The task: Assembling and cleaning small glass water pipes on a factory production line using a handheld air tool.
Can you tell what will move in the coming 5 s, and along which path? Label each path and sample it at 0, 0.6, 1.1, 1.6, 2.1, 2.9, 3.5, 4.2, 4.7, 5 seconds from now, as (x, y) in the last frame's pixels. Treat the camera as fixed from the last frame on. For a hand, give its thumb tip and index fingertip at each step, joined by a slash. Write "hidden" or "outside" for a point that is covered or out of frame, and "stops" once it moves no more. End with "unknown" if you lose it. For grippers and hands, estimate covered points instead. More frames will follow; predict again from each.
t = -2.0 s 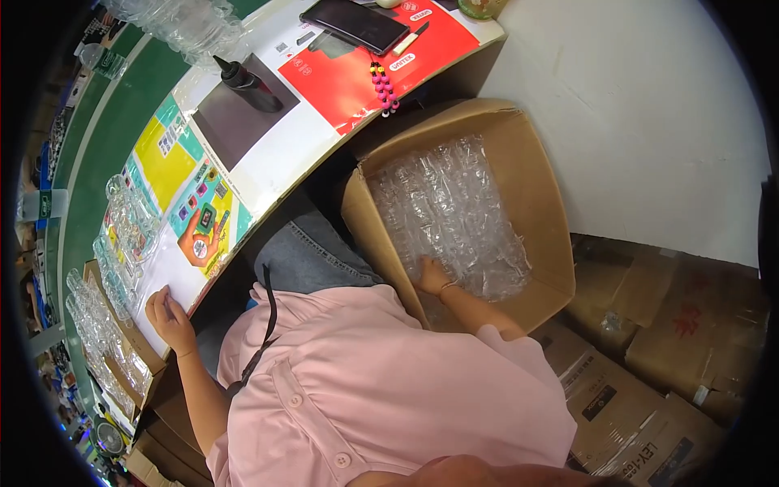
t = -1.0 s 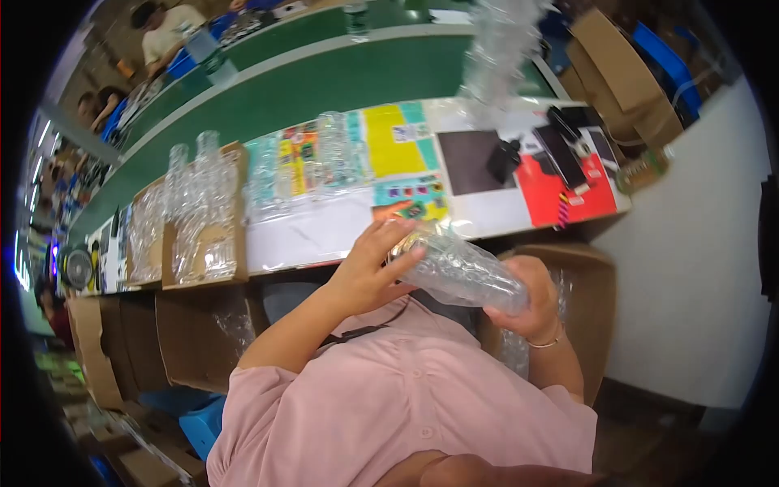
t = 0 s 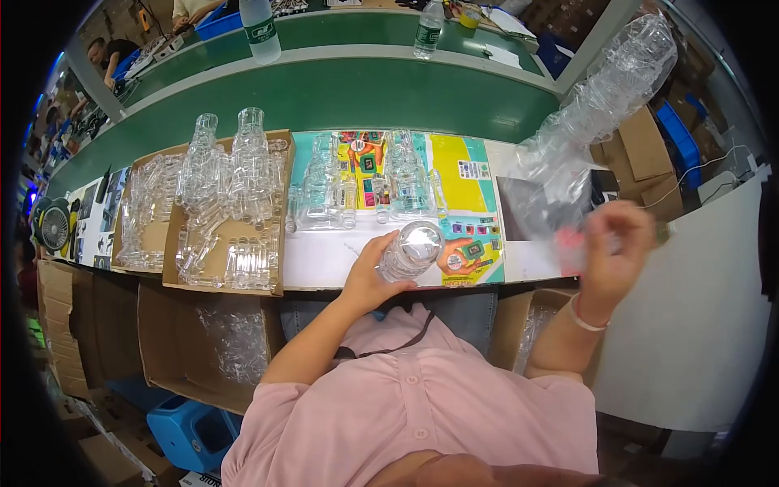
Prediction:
clear bottle-shaped pipe body: (410, 252) (431, 290) (431, 283) (426, 280) (427, 290) (504, 184) (498, 177) stops
clear wide pipe body: hidden hidden hidden hidden hidden hidden hidden hidden (545, 390) (522, 319)
clear plastic bag: (548, 213) hidden hidden hidden hidden hidden (319, 315) hidden hidden hidden
clear plastic bag: hidden hidden hidden hidden hidden hidden hidden hidden (547, 388) (524, 311)
left hand: (411, 288)/(396, 233) (414, 321)/(396, 251) (425, 329)/(407, 252) (440, 320)/(429, 232) (421, 328)/(452, 248) (416, 296)/(419, 256) (319, 321)/(322, 306) (244, 328)/(227, 308) (321, 320)/(330, 308) (402, 324)/(399, 274)
right hand: (587, 219)/(598, 214) (447, 293)/(437, 235) (436, 301)/(442, 236) (418, 300)/(450, 231) (428, 309)/(450, 244) (508, 175)/(533, 147) (522, 316)/(528, 306) (537, 389)/(539, 384) (538, 377)/(534, 382) (526, 358)/(528, 317)

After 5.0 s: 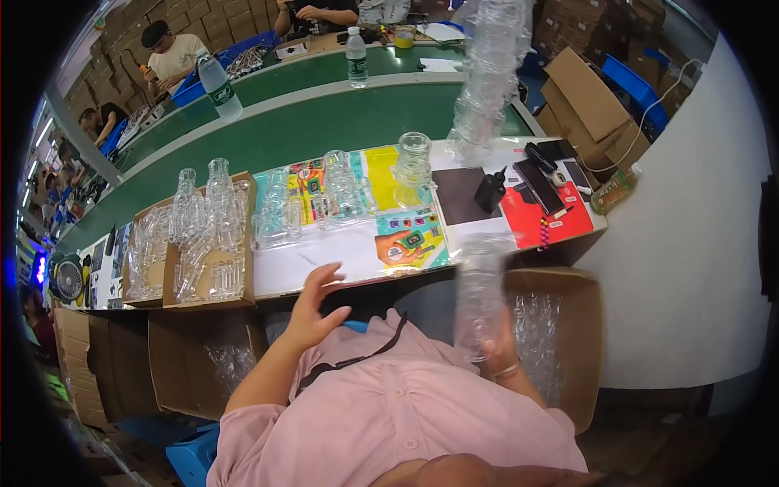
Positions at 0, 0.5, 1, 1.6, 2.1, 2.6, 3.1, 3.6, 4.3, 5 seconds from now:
clear wide pipe body: (480, 298) (340, 249) (368, 226) (375, 235) (344, 249) (308, 226) (302, 231) (300, 228) (313, 231) (307, 233)
clear plastic bag: (480, 290) (338, 242) (173, 320) hidden hidden hidden hidden hidden hidden hidden
left hand: (344, 310)/(336, 266) (323, 233)/(310, 202) (156, 327)/(151, 321) (190, 295)/(176, 280) (363, 274)/(332, 207) (338, 243)/(308, 205) (328, 239)/(302, 215) (318, 237)/(297, 211) (301, 227)/(312, 211) (333, 320)/(332, 314)
right hand: (489, 337)/(490, 297) (403, 255)/(368, 247) (414, 235)/(377, 230) (417, 232)/(379, 223) (390, 242)/(371, 225) (390, 257)/(391, 233) (386, 266)/(385, 241) (386, 269)/(383, 247) (381, 290)/(376, 285) (356, 289)/(352, 279)

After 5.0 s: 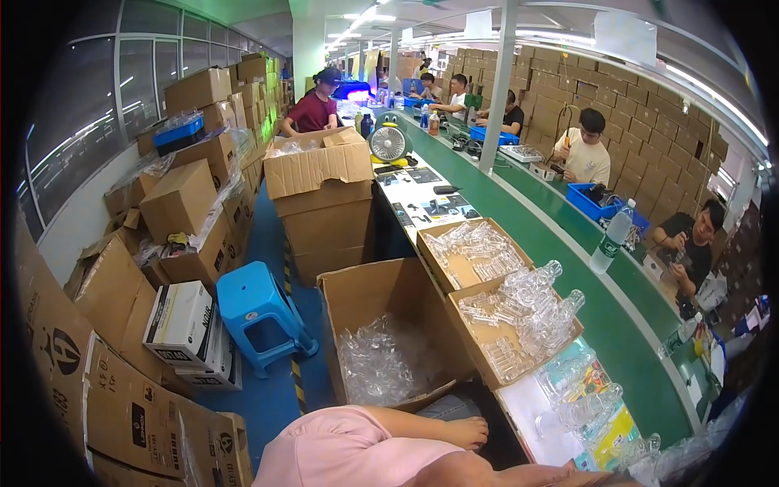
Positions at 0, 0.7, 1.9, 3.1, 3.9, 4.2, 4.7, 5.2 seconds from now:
small clear tube: hidden hidden hidden (494, 305) (509, 352) (511, 340) hidden hidden
small clear tube: hidden hidden hidden hidden hidden hidden (446, 284) (506, 288)
left hand: (477, 447)/(482, 444) (474, 446)/(478, 443) (495, 432)/(494, 428) (481, 312)/(492, 307) (512, 359)/(514, 343) (513, 340)/(518, 329) (449, 278)/(451, 277) (503, 291)/(508, 283)
right hand: (496, 448)/(504, 441) (497, 443)/(505, 437) (495, 476)/(495, 477) outside outside outside outside outside

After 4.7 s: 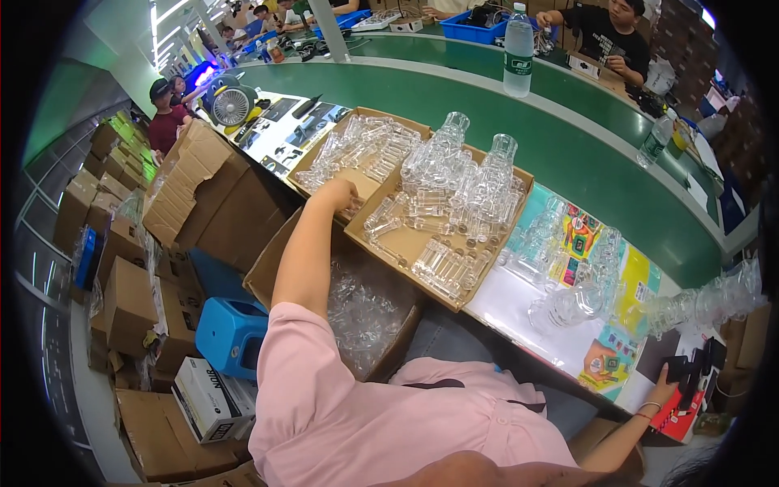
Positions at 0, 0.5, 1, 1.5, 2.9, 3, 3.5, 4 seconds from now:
black glue bottle: (677, 368) (676, 370) (680, 393) (662, 400) (663, 415) (662, 418) stops
small clear tube: (351, 207) (392, 191) (550, 343) (611, 356) (612, 365) stops
left hand: (349, 199)/(351, 195) (389, 199)/(392, 184) (527, 353)/(526, 326) (591, 367)/(601, 345) (584, 379)/(597, 360) (583, 380)/(596, 361) (584, 380)/(597, 368) (580, 381)/(599, 372)
right hand: (668, 364)/(672, 364) (667, 365)/(670, 365) (674, 387)/(682, 380) (646, 420)/(672, 392) (661, 427)/(671, 387) (658, 430)/(670, 390) stops

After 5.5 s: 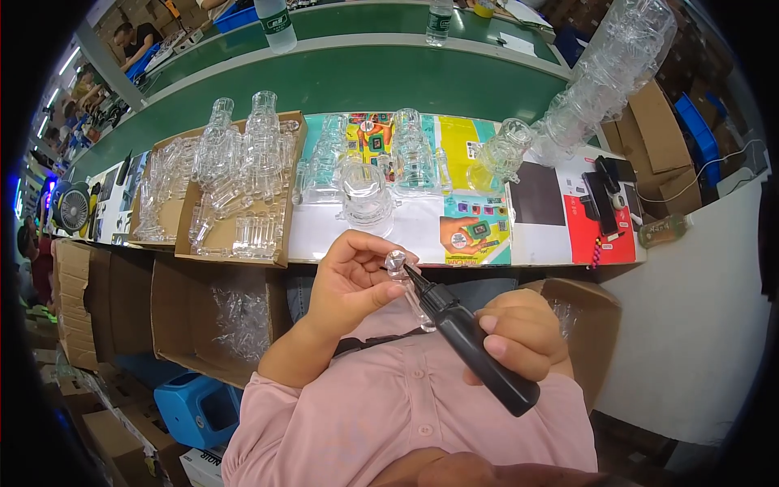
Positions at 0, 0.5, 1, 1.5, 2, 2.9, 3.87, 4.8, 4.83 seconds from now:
black glue bottle: (481, 353) (482, 341) (502, 241) (499, 223) (515, 217) (525, 198) (531, 202) (520, 258) (520, 260)
small clear tube: (410, 290) (401, 264) (396, 268) (317, 228) (328, 223) stops
small clear tube: hidden hidden hidden hidden hidden (215, 217) (280, 244) (411, 235) (411, 234)
left hand: (398, 292)/(386, 248) (399, 282)/(378, 250) (393, 288)/(375, 264) (321, 232)/(306, 215) (329, 234)/(320, 215) (224, 226)/(213, 207) (282, 261)/(265, 244) (390, 272)/(372, 253) (391, 272)/(371, 253)
right hand: (457, 374)/(491, 344) (461, 367)/(493, 331) (541, 228)/(504, 212) (521, 205)/(495, 211) (532, 200)/(503, 200) (542, 196)/(516, 191) (534, 190)/(513, 191) (552, 271)/(521, 224) (550, 273)/(521, 224)

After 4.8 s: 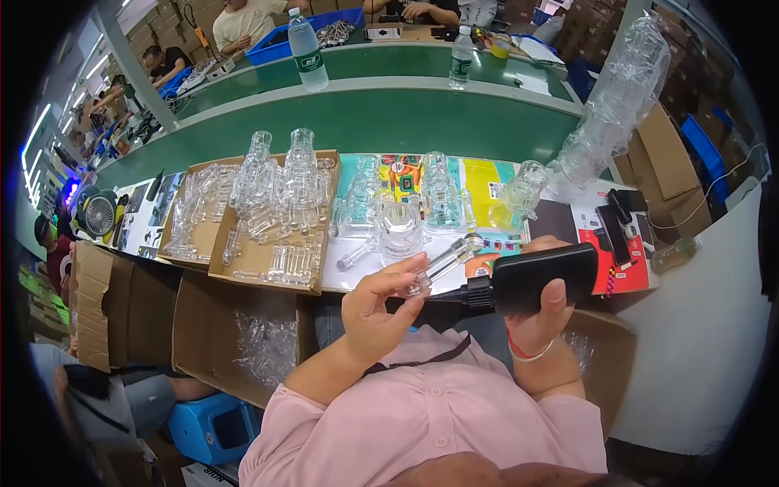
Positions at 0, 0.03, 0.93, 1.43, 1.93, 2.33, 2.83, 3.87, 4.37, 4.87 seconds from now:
black glue bottle: (536, 279) (536, 281) (514, 315) (514, 312) (504, 335) (483, 361) (486, 370) (506, 330) (572, 255) (584, 237)
small clear tube: (443, 264) (442, 263) (438, 270) (437, 272) (429, 271) (426, 284) (421, 330) (412, 287) (433, 305) (441, 309)
left hand: (423, 296)/(409, 279) (424, 297)/(409, 279) (425, 310)/(390, 288) (423, 310)/(393, 289) (416, 304)/(402, 288) (416, 307)/(406, 280) (401, 325)/(409, 282) (411, 310)/(400, 287) (420, 311)/(412, 280) (437, 294)/(441, 285)
right hand: (562, 287)/(537, 252) (561, 288)/(536, 252) (501, 332)/(518, 282) (506, 325)/(510, 281) (482, 352)/(508, 308) (461, 382)/(493, 348) (466, 398)/(498, 369) (487, 361)/(526, 297) (588, 259)/(579, 243) (576, 235)/(590, 229)

